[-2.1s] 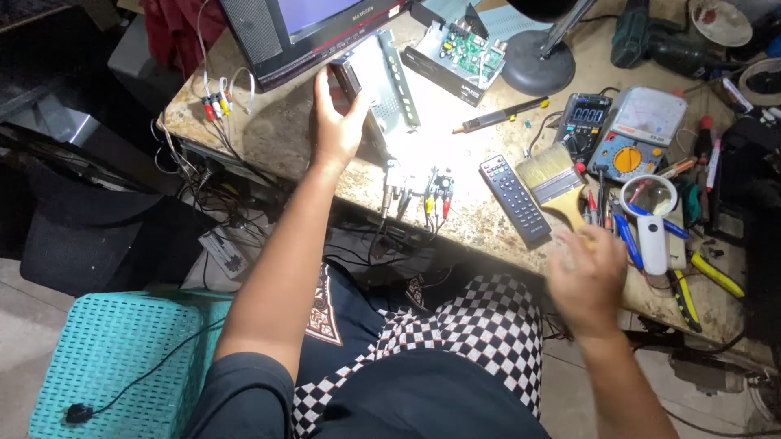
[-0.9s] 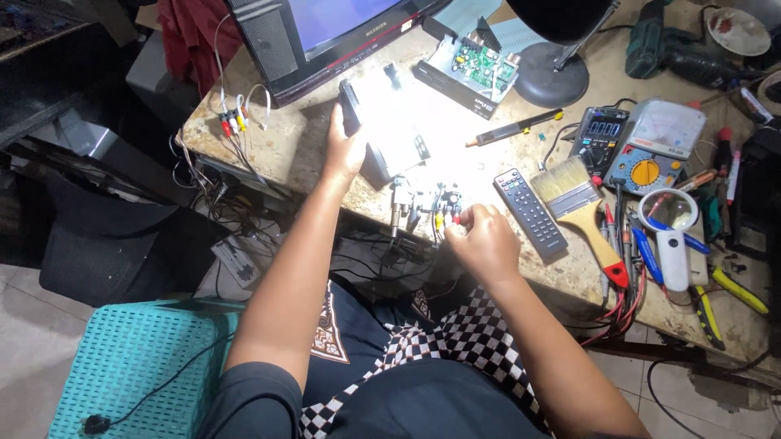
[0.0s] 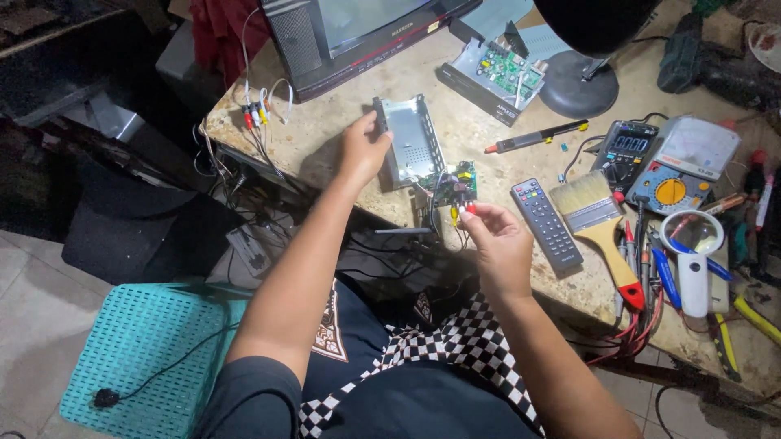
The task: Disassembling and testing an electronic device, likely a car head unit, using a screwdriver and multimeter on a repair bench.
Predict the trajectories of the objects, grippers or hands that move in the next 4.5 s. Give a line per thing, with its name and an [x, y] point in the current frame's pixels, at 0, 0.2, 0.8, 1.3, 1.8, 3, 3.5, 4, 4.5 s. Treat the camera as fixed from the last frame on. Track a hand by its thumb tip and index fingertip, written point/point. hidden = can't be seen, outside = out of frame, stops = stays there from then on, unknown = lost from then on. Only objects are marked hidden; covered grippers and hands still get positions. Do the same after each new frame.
left hand: [389, 135]/[373, 114] [413, 146]/[413, 123] [456, 194]/[470, 179] [457, 192]/[467, 175] [454, 196]/[466, 174] [449, 190]/[460, 169] stops
right hand: [463, 212]/[472, 202] [470, 212]/[479, 203] [458, 203]/[467, 194] [464, 209]/[466, 196] [448, 204]/[463, 197] [444, 203]/[452, 198] [416, 239]/[429, 213] [405, 231]/[423, 215] [406, 252]/[428, 207]

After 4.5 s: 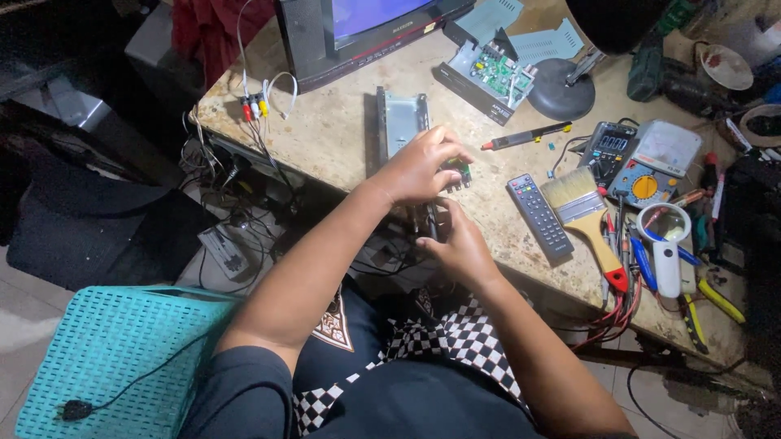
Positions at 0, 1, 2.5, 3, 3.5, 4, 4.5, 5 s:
open metal chassis with black front panel: [404, 122] [404, 122] [404, 122] [404, 122] [404, 122] [410, 159] [421, 183] [429, 184]
green circuit board: [454, 172] [455, 176] [447, 177] [443, 174] [433, 189] [425, 187] [428, 196] [431, 197]
black USB dongle with antenna: [432, 223] [446, 203] hidden hidden [502, 190] stops
coaxial cable with silver plug: hidden [425, 205] [422, 215] [419, 213] [405, 227] [404, 231] [390, 235] [389, 229]
left hand: [458, 180]/[467, 163] [425, 212]/[413, 196] [425, 194]/[410, 195] [416, 194]/[404, 195] [406, 208]/[403, 209] [404, 221]/[404, 220] [391, 212]/[385, 215] [392, 205]/[384, 211]
right hand: [416, 244]/[435, 200] [437, 208]/[450, 196] [451, 217]/[456, 193] [450, 245]/[462, 219] [482, 190]/[490, 163] [440, 168]/[437, 146] [465, 199]/[462, 185] [460, 199]/[468, 198]

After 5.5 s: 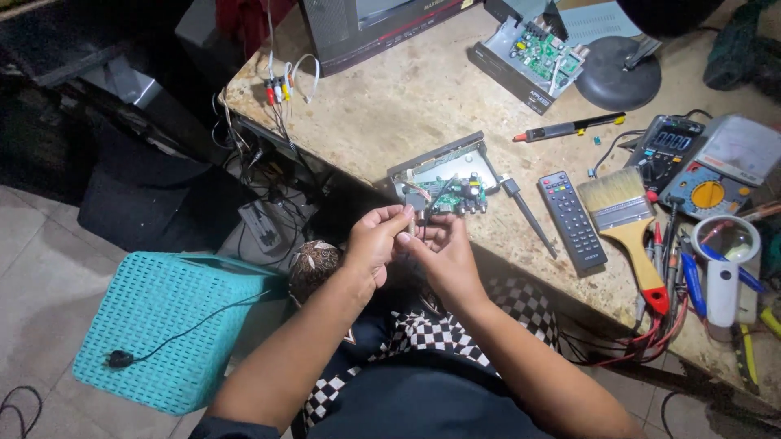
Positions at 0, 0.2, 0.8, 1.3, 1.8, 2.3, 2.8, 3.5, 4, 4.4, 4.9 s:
green circuit board: [448, 195] [448, 183] [446, 145] [448, 144] [445, 142] [448, 142] [452, 154] [458, 156] [455, 162] [442, 171] [438, 175]
left hand: [411, 209]/[404, 211] [418, 208]/[410, 207] [421, 195]/[428, 134] [424, 197]/[427, 128] [426, 193]/[425, 130] [423, 192]/[425, 137] [425, 196]/[443, 140] [421, 195]/[447, 146] [416, 197]/[444, 144] [413, 200]/[432, 145] [406, 195]/[405, 188]
right hand: [398, 235]/[429, 217] [395, 230]/[424, 210] [430, 205]/[446, 174] [426, 201]/[444, 178] [436, 201]/[444, 176] [423, 212]/[443, 176] [464, 180]/[491, 163] [466, 188]/[480, 172] [484, 151]/[498, 135] [463, 166]/[472, 144] [463, 168]/[471, 161]

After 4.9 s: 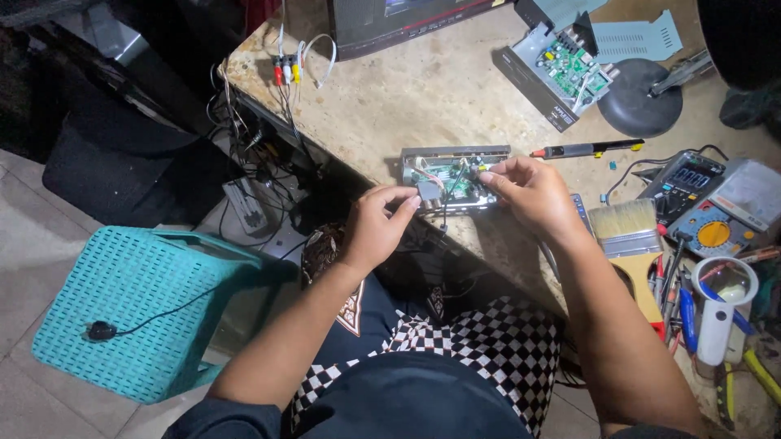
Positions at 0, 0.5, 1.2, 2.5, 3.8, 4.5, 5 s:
green circuit board: [454, 183] [459, 183] [464, 164] [458, 180] stops
left hand: [420, 200]/[419, 193] [423, 202]/[415, 188] [423, 210]/[420, 191] [422, 199]/[417, 180] [414, 217]/[419, 181] stops
right hand: [481, 179]/[490, 171] [484, 193]/[496, 168] [463, 170]/[489, 133] [482, 187]/[493, 160] [482, 189]/[494, 165] stops

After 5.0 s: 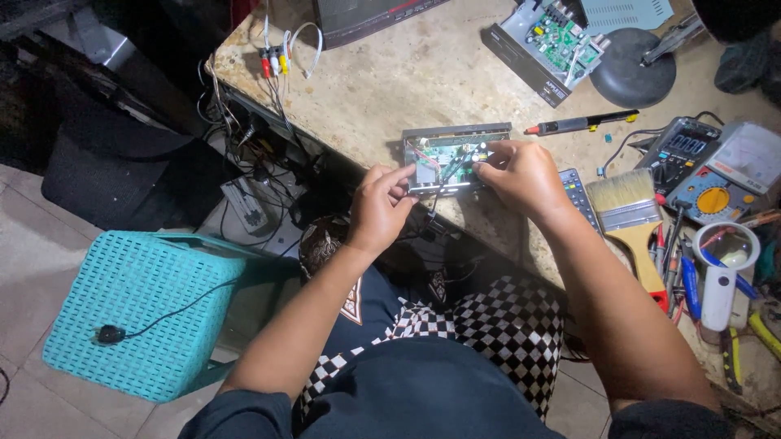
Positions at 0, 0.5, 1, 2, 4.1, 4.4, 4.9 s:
black USB dongle with antenna: hidden hidden hidden [537, 209] [546, 189] [546, 195] [569, 184]
black remote control: [578, 200] [578, 200] [578, 200] [578, 200] [578, 200] [578, 200] [589, 218]
wooden paintbrush with red tip: [630, 228] [630, 228] [630, 228] [630, 228] [630, 228] [632, 221] outside
red and black screwdriver: hidden hidden hidden hidden hidden [680, 292] outside
left hand: [413, 200]/[413, 166] [411, 200]/[411, 165] [410, 202]/[411, 161] [429, 188]/[421, 138] [530, 241]/[534, 215] [531, 236]/[544, 205] [555, 235]/[622, 238]
right hand: [481, 167]/[488, 148] [481, 172]/[488, 154] [488, 171]/[487, 155] [628, 270]/[645, 249] unknown

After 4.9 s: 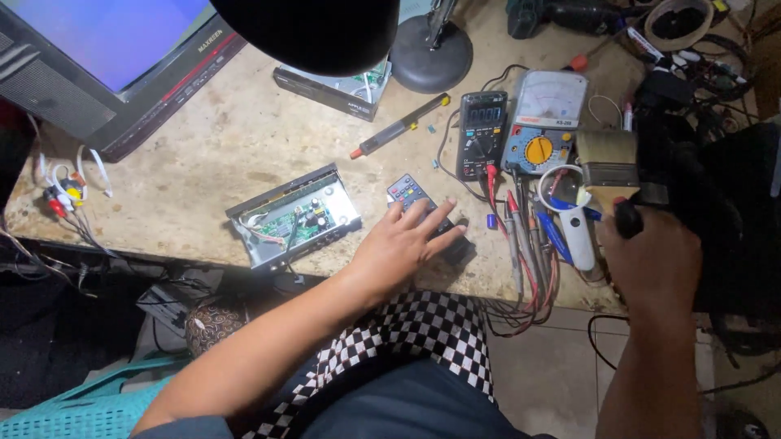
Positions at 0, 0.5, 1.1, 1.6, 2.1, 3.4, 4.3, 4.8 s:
black USB dongle with antenna: [392, 200] [377, 212] [304, 179] [238, 149] [228, 152] [216, 173] stops
black remote control: [430, 219] [415, 228] [245, 145] [210, 157] [204, 154] [202, 166] stops
wooden paintbrush with red tip: [610, 185] [607, 188] [610, 190] [610, 190] [610, 190] [610, 190] [610, 190] [585, 165]
red and black screwdriver: [628, 222] [640, 222] [614, 225] [510, 182] [561, 183] [541, 69] [666, 287] [573, 269]
white magnifying glass: [570, 210] [570, 210] [570, 210] [570, 210] [570, 210] [570, 210] [564, 206] [511, 185]
left hand: [411, 247]/[464, 226] [445, 244]/[444, 241] [243, 171]/[246, 140] [216, 167]/[213, 116] [230, 162]/[214, 119] [354, 246]/[345, 231] [588, 275]/[632, 253] [545, 250]/[581, 228]
right hand: [605, 219]/[618, 233] [613, 217]/[639, 199] [614, 214]/[600, 209] [490, 183]/[491, 183] [541, 176]/[523, 189] [538, 69]/[540, 70] [629, 302]/[639, 290] [552, 289]/[552, 278]

